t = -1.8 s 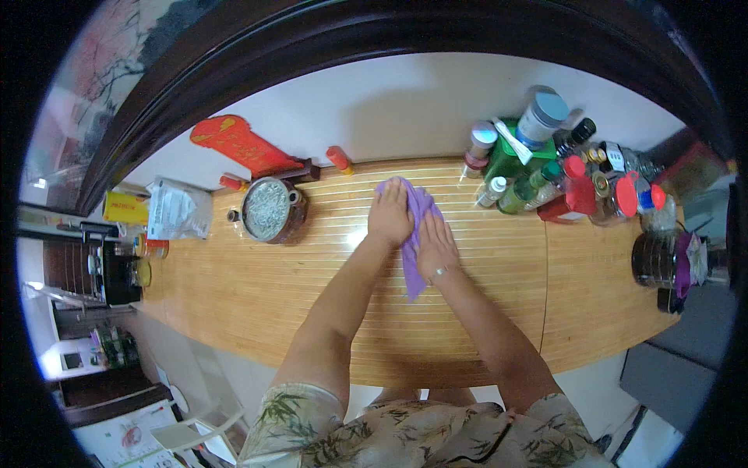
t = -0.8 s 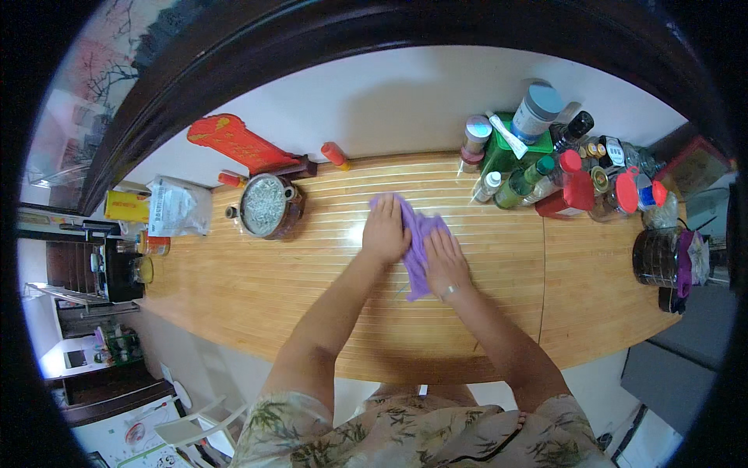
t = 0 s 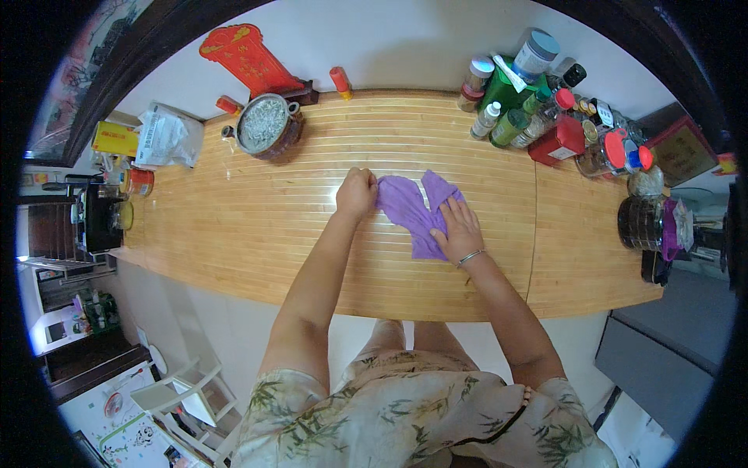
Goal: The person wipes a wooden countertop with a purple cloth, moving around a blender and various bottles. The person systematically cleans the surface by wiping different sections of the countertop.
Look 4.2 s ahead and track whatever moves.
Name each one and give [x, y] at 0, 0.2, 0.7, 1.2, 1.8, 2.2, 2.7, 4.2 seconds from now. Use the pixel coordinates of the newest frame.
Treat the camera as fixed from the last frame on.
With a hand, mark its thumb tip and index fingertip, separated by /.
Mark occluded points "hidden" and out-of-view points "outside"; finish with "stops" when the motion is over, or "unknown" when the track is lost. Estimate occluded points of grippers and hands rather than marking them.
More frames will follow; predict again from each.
purple cloth: [418, 215] [426, 218] [427, 221] [425, 225] [425, 214] [433, 200] [419, 209] [359, 177]
left hand: [373, 184]/[372, 180] [383, 227]/[383, 223] [378, 233]/[378, 228] [377, 238]/[374, 236] [378, 192]/[377, 184] [431, 181]/[415, 154] [411, 205]/[398, 172] [358, 154]/[335, 129]
right hand: [434, 231]/[444, 202] [440, 240]/[449, 208] [413, 206]/[409, 193] [429, 243]/[429, 237] [443, 194]/[447, 181] [439, 227]/[445, 197] [433, 236]/[439, 207] [371, 193]/[375, 167]

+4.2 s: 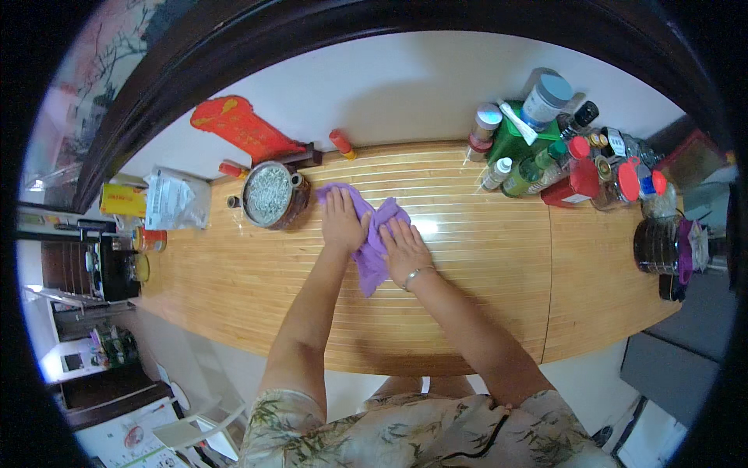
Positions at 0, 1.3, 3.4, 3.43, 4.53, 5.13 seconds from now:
purple cloth: [370, 239] [477, 283] [490, 240] [488, 237] [498, 282] [486, 298]
left hand: [368, 214]/[342, 189] [474, 282]/[467, 240] [489, 219]/[462, 187] [488, 222]/[461, 191] [498, 284]/[492, 246] [474, 316]/[462, 281]
right hand: [384, 255]/[386, 227] [484, 323]/[498, 298] [499, 257]/[500, 227] [499, 259]/[499, 230] [509, 299]/[506, 272] [503, 301]/[501, 271]

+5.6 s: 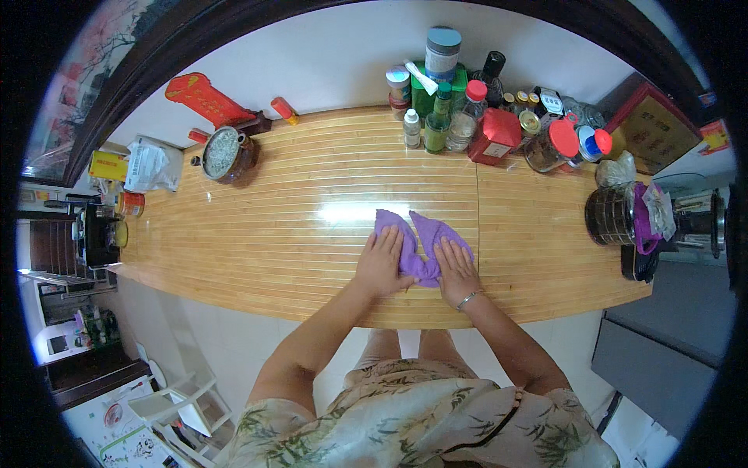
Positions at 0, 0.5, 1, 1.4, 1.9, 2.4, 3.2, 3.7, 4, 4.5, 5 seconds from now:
purple cloth: [422, 252] [423, 255] [441, 237] [460, 202] [495, 229] [469, 211] [489, 237] [516, 247] [530, 208] [521, 267] [478, 229]
left hand: [411, 274]/[399, 228] [417, 283]/[396, 234] [444, 263]/[426, 221] [466, 202]/[446, 168] [505, 230]/[487, 187] [476, 213]/[452, 174] [496, 235]/[479, 193] [507, 243]/[494, 201] [533, 214]/[520, 172] [515, 268]/[512, 224] [459, 250]/[436, 211]
right hand: [439, 272]/[437, 242] [443, 277]/[440, 251] [454, 265]/[455, 242] [473, 218]/[476, 195] [502, 253]/[511, 228] [477, 237]/[483, 212] [501, 266]/[504, 243] [528, 271]/[542, 248] [538, 223]/[550, 200] [526, 285]/[540, 260] [489, 254]/[509, 229]

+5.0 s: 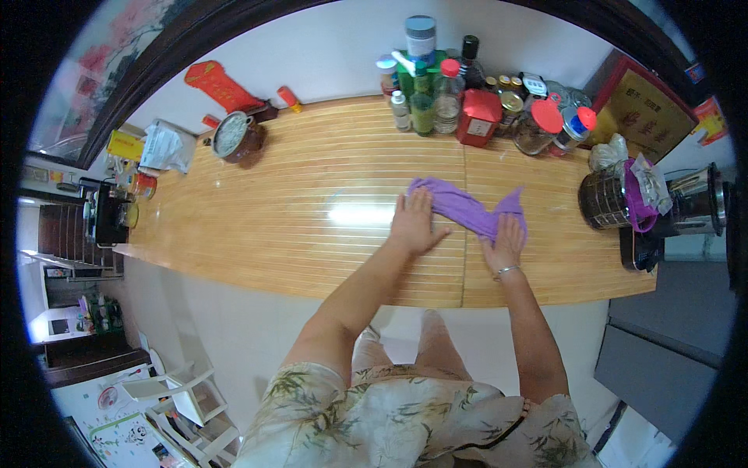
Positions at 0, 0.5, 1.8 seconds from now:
purple cloth: [470, 212] [285, 256] [309, 197]
left hand: [449, 230]/[427, 192] [282, 283]/[258, 261] [297, 233]/[283, 197]
right hand: [481, 238]/[502, 214] [300, 277]/[303, 248] [324, 220]/[332, 191]

